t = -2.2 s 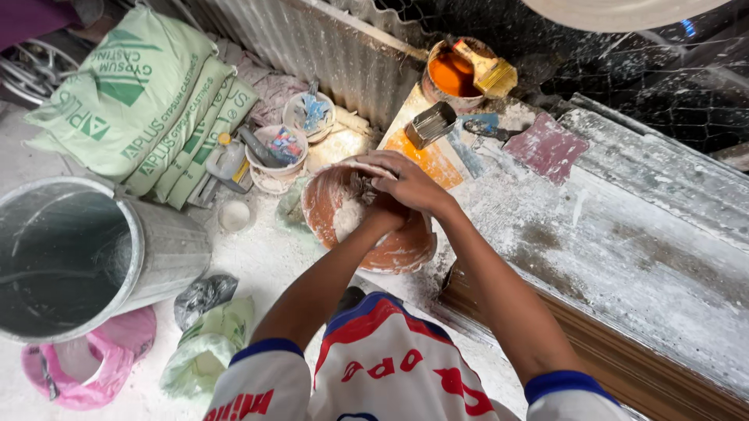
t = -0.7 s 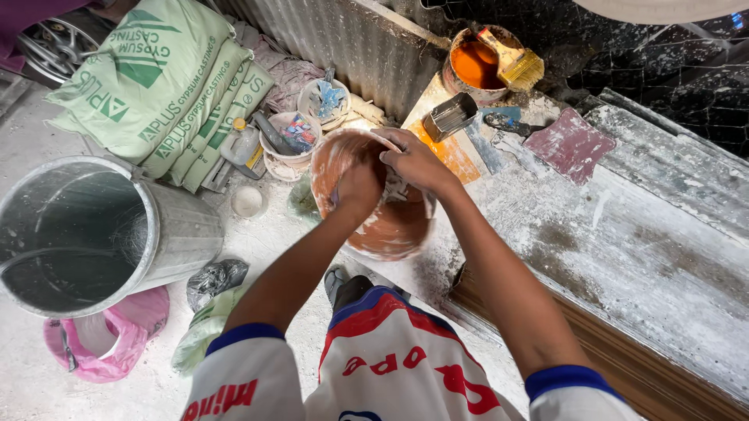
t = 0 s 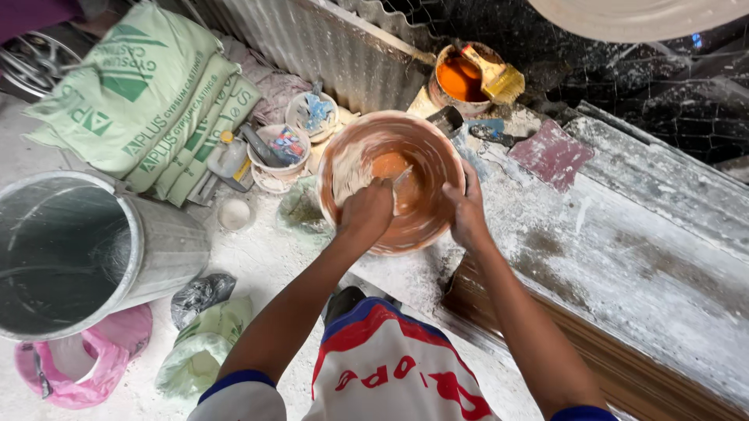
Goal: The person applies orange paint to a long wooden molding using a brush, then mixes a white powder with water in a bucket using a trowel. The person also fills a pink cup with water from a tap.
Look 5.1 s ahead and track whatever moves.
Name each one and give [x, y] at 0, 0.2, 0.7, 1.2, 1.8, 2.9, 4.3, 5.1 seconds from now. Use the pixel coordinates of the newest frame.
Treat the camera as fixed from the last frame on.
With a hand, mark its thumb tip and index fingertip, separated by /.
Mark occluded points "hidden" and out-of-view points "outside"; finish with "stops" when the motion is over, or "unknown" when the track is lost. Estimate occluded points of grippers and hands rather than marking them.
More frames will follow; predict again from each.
orange plastic bucket: [391, 182] [391, 200] [396, 224] [387, 229] [383, 237] [382, 229] [363, 221] [351, 224]
purple-handled putty knife: [397, 187] [400, 231] [409, 230] [411, 241] [405, 271] [427, 268] [391, 253] [369, 234]
left hand: [383, 202]/[384, 198] [395, 237]/[396, 232] [404, 236]/[399, 244] [413, 228]/[414, 235] [414, 241]/[412, 248] [424, 250]/[420, 263] [378, 267]/[376, 254] [341, 218]/[340, 223]
right hand: [443, 188]/[451, 165] [446, 211]/[468, 183] [436, 190]/[418, 163] [423, 208]/[411, 177] [409, 209]/[397, 185] [416, 197]/[408, 173] [386, 178]/[379, 164] [359, 183]/[355, 166]

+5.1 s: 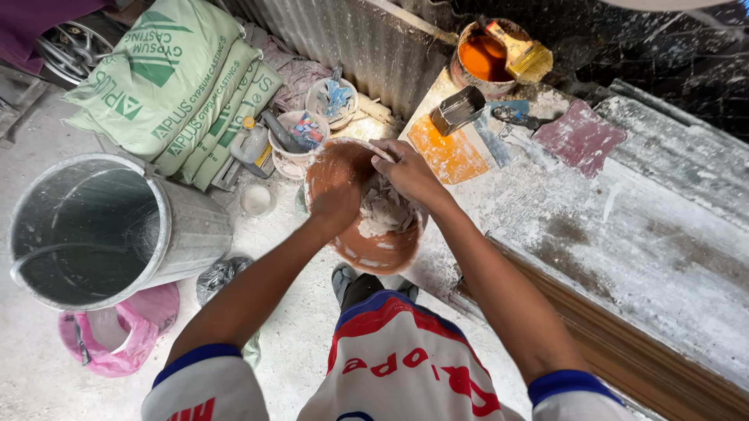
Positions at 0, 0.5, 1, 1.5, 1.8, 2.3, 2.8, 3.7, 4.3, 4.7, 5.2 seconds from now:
orange plastic bucket: [366, 207] [376, 199] [398, 189] [410, 190] [419, 192] [420, 198] [399, 220] [491, 222] [415, 217] [295, 227] [287, 177]
purple-handled putty knife: [385, 218] [370, 204] [388, 173] [430, 191] [446, 207] [428, 192] [418, 252] [387, 190] [475, 152] stops
left hand: [358, 203]/[356, 207] [353, 204]/[358, 199] [374, 192]/[367, 185] [417, 199]/[413, 203] [434, 210]/[435, 206] [421, 217]/[420, 213] [420, 261]/[417, 250] [389, 197]/[385, 195] [346, 212]/[367, 207] [240, 222]/[265, 216] [205, 166]/[234, 175]
right hand: [375, 165]/[372, 148] [394, 151]/[391, 141] [438, 128]/[425, 132] [469, 140]/[454, 146] [485, 141]/[469, 151] [477, 164]/[470, 152] [451, 198]/[443, 175] [536, 261]/[524, 261] [483, 228]/[486, 227] [373, 178]/[355, 192] [363, 172]/[342, 175]

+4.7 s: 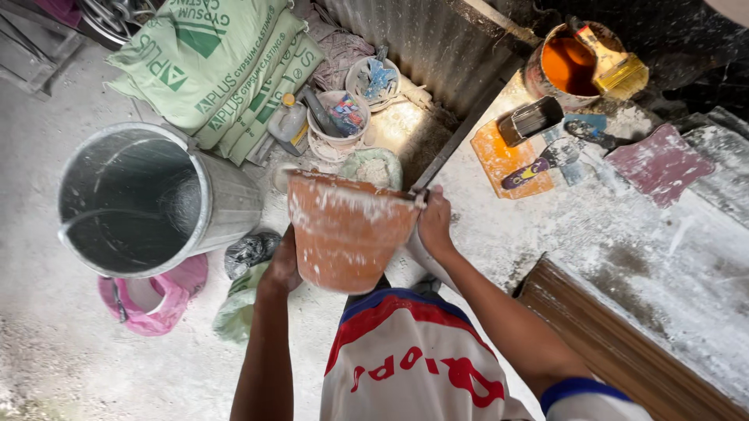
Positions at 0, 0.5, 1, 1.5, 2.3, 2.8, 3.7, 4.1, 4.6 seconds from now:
orange plastic bucket: [351, 230] [344, 175] [383, 130] [404, 152] [479, 203] [506, 224] [480, 229] [476, 227] [467, 238]
yellow paintbrush: [612, 66] [612, 66] [612, 66] [612, 66] [612, 66] [612, 66] [587, 54] [602, 38] [549, 27]
left hand: [298, 221]/[320, 215] [272, 166]/[294, 171] [328, 159]/[307, 84] [322, 92]/[331, 70] [453, 136]/[447, 124] [575, 66]/[559, 71] [600, 54]/[598, 47] [619, 43]/[626, 32] [545, 23]/[541, 27]
right hand: [438, 188]/[414, 198] [418, 174]/[395, 173] [417, 167]/[399, 153] [479, 184]/[466, 171] [526, 236]/[540, 207] [552, 240]/[554, 206] [537, 242]/[539, 221] [536, 242]/[536, 223] [528, 244]/[517, 242]

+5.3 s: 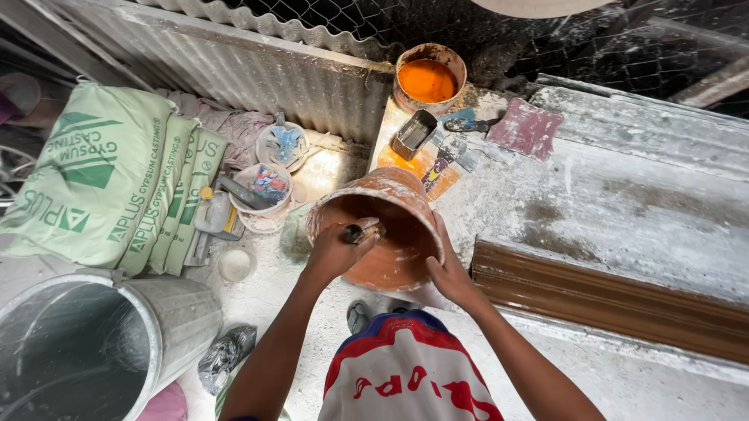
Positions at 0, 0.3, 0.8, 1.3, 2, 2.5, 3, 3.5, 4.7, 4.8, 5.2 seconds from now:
orange plastic bucket: [379, 229] [370, 233] [367, 235] [373, 238] [375, 239] [370, 244] [376, 242] [384, 239] [388, 239] [392, 240] [396, 246]
yellow paintbrush: [365, 232] [371, 244] [379, 261] [360, 257] [366, 260] [369, 294] [384, 251] [357, 263] [389, 286] [352, 265] [379, 276]
left hand: [372, 239]/[367, 224] [387, 238]/[383, 228] [383, 260]/[382, 257] [380, 268]/[376, 259] [369, 264]/[362, 253] [381, 292]/[379, 279] [391, 252]/[384, 232] [374, 273]/[374, 266] [390, 284]/[388, 272] [377, 275]/[375, 268] [390, 288]/[389, 276]
right hand: [431, 261]/[436, 218] [415, 280]/[419, 234] [411, 287]/[421, 243] [410, 286]/[433, 240] [410, 299]/[434, 258] [409, 297]/[426, 250] [414, 296]/[436, 250] [415, 301]/[442, 262] [413, 298]/[428, 268] [418, 299]/[419, 282] [436, 298]/[454, 252]

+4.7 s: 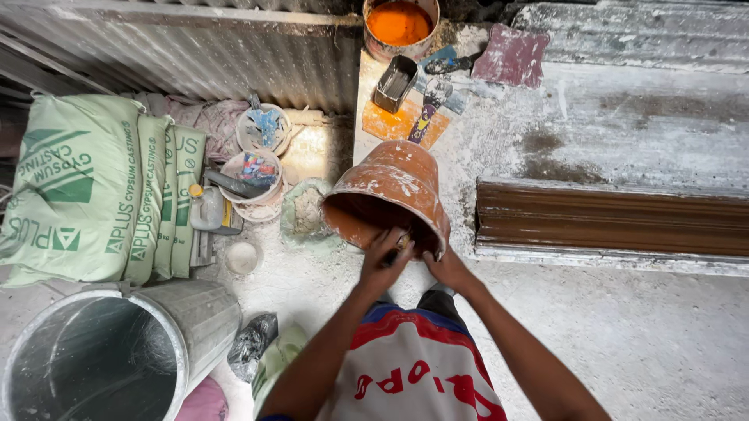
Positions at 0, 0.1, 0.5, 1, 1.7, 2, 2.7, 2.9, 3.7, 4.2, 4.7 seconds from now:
orange plastic bucket: [389, 199] [392, 200] [398, 202] [401, 202] [396, 227] [389, 226] [389, 221] [385, 223] [373, 220] [380, 213] [373, 218]
yellow paintbrush: [398, 246] [356, 231] [385, 239] [387, 224] [394, 204] [393, 225] [409, 247] [393, 230] [380, 232] [354, 213] [350, 193]
left hand: [398, 243]/[394, 230] [383, 235]/[380, 229] [399, 247]/[395, 235] [410, 227]/[404, 218] [404, 205]/[406, 183] [397, 231]/[395, 223] [404, 222]/[402, 222] [377, 228]/[376, 222] [374, 218]/[383, 212] [358, 202]/[365, 192] [374, 207]/[368, 207]
right hand: [424, 253]/[434, 221] [429, 254]/[427, 238] [447, 247]/[458, 198] [450, 251]/[459, 202] [440, 203]/[444, 173] [435, 189]/[422, 165] [411, 180]/[400, 161] [406, 177]/[394, 159] [388, 171]/[382, 155] [387, 155]/[376, 149] [391, 163]/[382, 154]

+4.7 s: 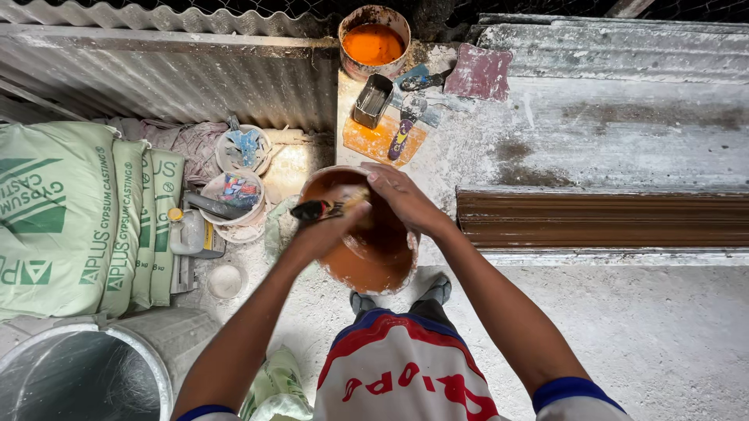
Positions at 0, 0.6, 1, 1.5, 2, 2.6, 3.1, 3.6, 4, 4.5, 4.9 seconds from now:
orange plastic bucket: [359, 229] [378, 220] [398, 214] [410, 208] [400, 215] [464, 259] outside outside outside outside outside
yellow paintbrush: [336, 206] [370, 182] [364, 32] [386, 34] [393, 17] [393, 17] hidden hidden hidden hidden hidden
left hand: [359, 219]/[354, 220] [378, 179]/[377, 176] [366, 44]/[366, 44] [378, 41]/[381, 45] [336, 127]/[339, 131] [421, 220]/[409, 225] [690, 372]/[667, 358] outside outside outside outside
right hand: [374, 176]/[365, 168] [422, 168]/[407, 161] [444, 189]/[446, 177] [451, 199]/[448, 184] [451, 202]/[442, 207] [502, 296]/[494, 285] outside outside outside outside outside

